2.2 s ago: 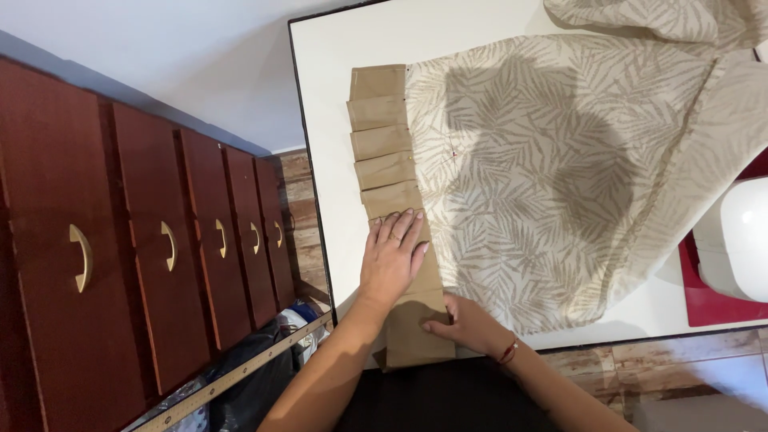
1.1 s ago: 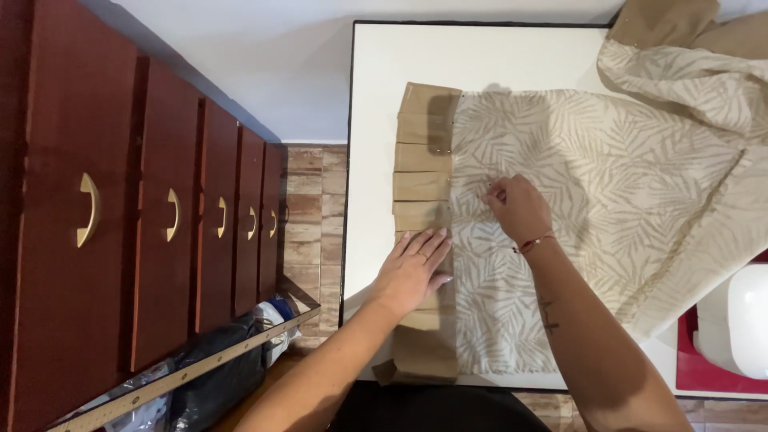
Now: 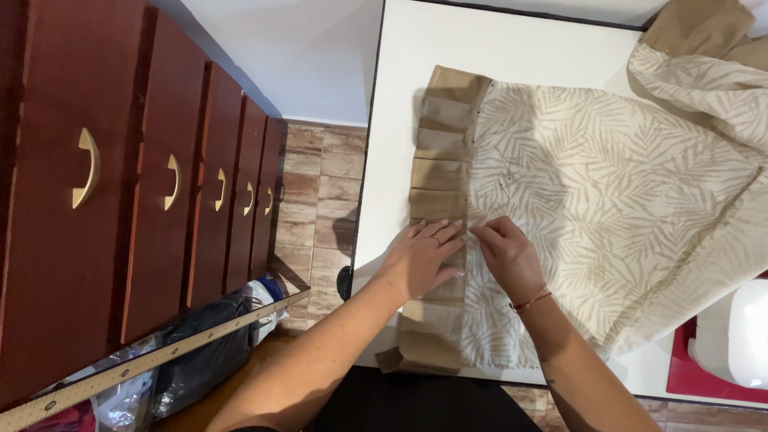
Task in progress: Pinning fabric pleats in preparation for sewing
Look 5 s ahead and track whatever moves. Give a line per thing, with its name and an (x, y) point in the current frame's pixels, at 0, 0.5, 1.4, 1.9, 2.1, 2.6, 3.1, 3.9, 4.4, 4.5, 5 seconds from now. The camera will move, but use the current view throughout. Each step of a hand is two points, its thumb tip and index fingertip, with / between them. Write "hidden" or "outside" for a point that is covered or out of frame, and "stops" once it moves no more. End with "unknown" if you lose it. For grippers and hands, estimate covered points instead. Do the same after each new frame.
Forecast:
left hand: (460, 272)/(465, 238) (459, 265)/(465, 239) (450, 249)/(455, 240) (448, 255)/(454, 241) (450, 256)/(456, 241) (449, 268)/(462, 231) (413, 277)/(414, 246) (418, 271)/(416, 262) (417, 251)/(409, 257) (417, 251)/(408, 256) (413, 256)/(407, 244)
right hand: (482, 235)/(475, 232) (480, 235)/(469, 238) (472, 233)/(466, 232) (475, 241)/(474, 233) (473, 242)/(469, 232) (479, 267)/(481, 255) (451, 288)/(465, 271) (461, 274)/(463, 266) (459, 261)/(465, 265) stops

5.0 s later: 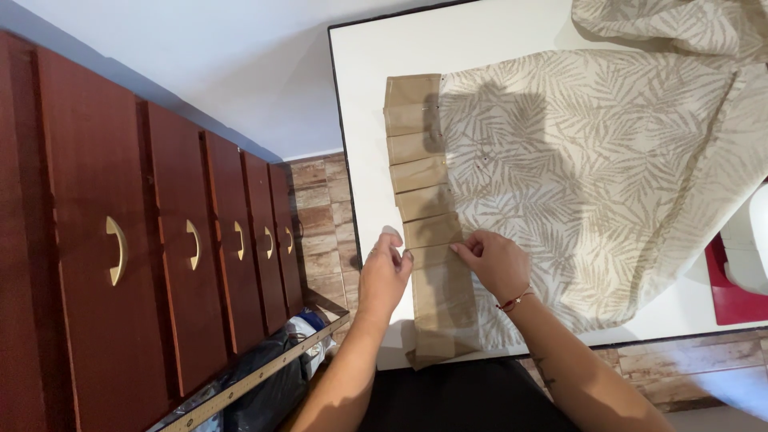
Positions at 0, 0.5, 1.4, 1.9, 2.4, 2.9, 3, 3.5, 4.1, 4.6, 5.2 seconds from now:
small sewing pin: hidden hidden hidden hidden hidden hidden (485, 167) (487, 177) (470, 244) (466, 249) (466, 250)
left hand: (409, 257)/(401, 247) (441, 272)/(454, 247) (433, 278)/(451, 246) (454, 277)/(457, 246) (461, 283)/(455, 244) (460, 287)/(461, 250) (460, 286)/(461, 251) (464, 288)/(461, 253) stops
right hand: (456, 248)/(467, 254) (463, 246)/(473, 248) (443, 312)/(447, 324) (464, 322)/(473, 331) (464, 321)/(486, 328) (494, 180)/(495, 169) (483, 173)/(488, 162) (487, 180)/(490, 174) (477, 245)/(478, 239) (473, 252)/(473, 248) (484, 246)/(473, 250)

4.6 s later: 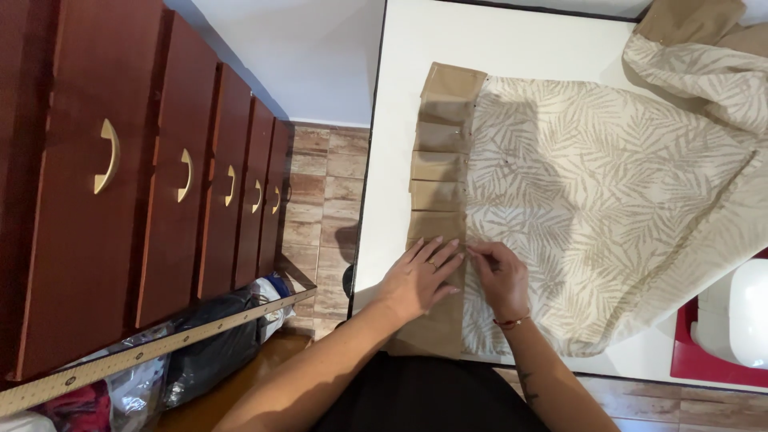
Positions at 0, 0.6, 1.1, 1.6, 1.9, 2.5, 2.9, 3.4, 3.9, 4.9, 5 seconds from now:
left hand: (460, 289)/(464, 254) (458, 288)/(462, 256) (459, 287)/(463, 255) (455, 280)/(458, 253) (447, 265)/(454, 254) (444, 274)/(454, 256) (448, 281)/(461, 252) (447, 282)/(459, 249) (413, 310)/(398, 268) (411, 267)/(416, 250) (413, 273)/(421, 250)
right hand: (471, 253)/(472, 250) (481, 251)/(471, 252) (486, 254)/(470, 256) (476, 252)/(469, 250) (472, 252)/(467, 250) (478, 257)/(476, 248) (475, 261)/(468, 248) (492, 248)/(487, 235) (448, 338)/(463, 310) (456, 297)/(478, 285) (453, 299)/(476, 284)

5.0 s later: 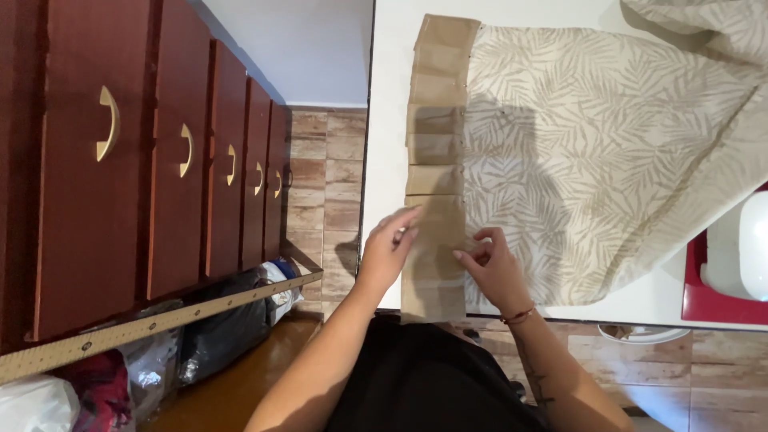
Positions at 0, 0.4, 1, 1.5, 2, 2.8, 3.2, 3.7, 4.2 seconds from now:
left hand: (413, 230)/(420, 207) (412, 251)/(412, 231) (416, 239)/(413, 226) (413, 228)/(409, 228) (417, 230)/(412, 224) (414, 258)/(414, 244) (413, 232)/(410, 232) (419, 232)/(413, 235) (430, 226)/(432, 219)
right hand: (455, 257)/(477, 242) (460, 250)/(463, 226) (463, 233)/(463, 230) (461, 231)/(465, 233) (456, 236)/(465, 228) (460, 249)/(460, 240) (459, 236)/(463, 238) stops

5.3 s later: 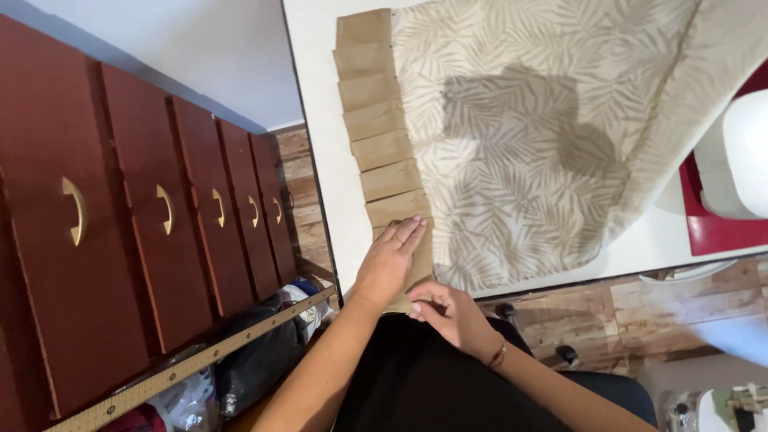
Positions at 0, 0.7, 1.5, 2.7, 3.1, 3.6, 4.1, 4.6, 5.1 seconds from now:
small sewing pin: hidden hidden hidden hidden (486, 172) (486, 172) (486, 172) (487, 171) (468, 192)
left hand: (406, 249)/(425, 222) (428, 254)/(428, 222) (441, 264)/(430, 229) (441, 257)/(432, 230) (428, 255)/(431, 228) (427, 257)/(430, 232) (429, 260)/(433, 229) stops
right hand: (416, 306)/(408, 302) (457, 304)/(459, 300) (477, 94)/(475, 84) (488, 193)/(489, 179) (434, 277)/(444, 260) (449, 276)/(448, 260) (450, 280)/(445, 258) (489, 179)/(488, 164) (473, 194)/(470, 186)

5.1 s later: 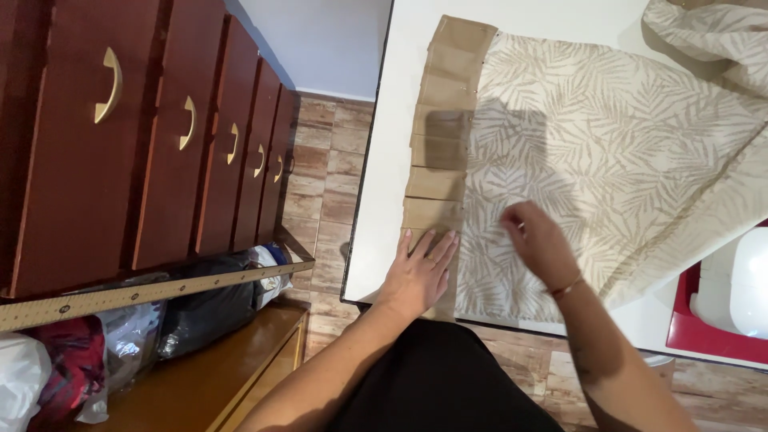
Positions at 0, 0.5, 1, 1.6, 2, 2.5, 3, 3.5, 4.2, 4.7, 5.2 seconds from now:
small sewing pin: (500, 221) (463, 239) (460, 240) (461, 243) (458, 242) stops
left hand: (445, 272)/(457, 241) (452, 275)/(457, 245) (450, 273)/(455, 249) (451, 279)/(455, 246) (447, 269)/(450, 247) (445, 261)/(454, 245) (446, 264)/(457, 245) (443, 270)/(452, 247) (446, 271)/(454, 238) (409, 288)/(406, 255) (408, 299)/(413, 271)
right hand: (504, 224)/(504, 216) (475, 243)/(468, 240) (476, 246)/(464, 243) (468, 243)/(466, 242) (468, 244)/(465, 241) (469, 243)/(460, 241) (468, 243)/(460, 241) (473, 247)/(475, 236) (467, 257)/(464, 242) (453, 297)/(467, 283) (454, 297)/(454, 283)

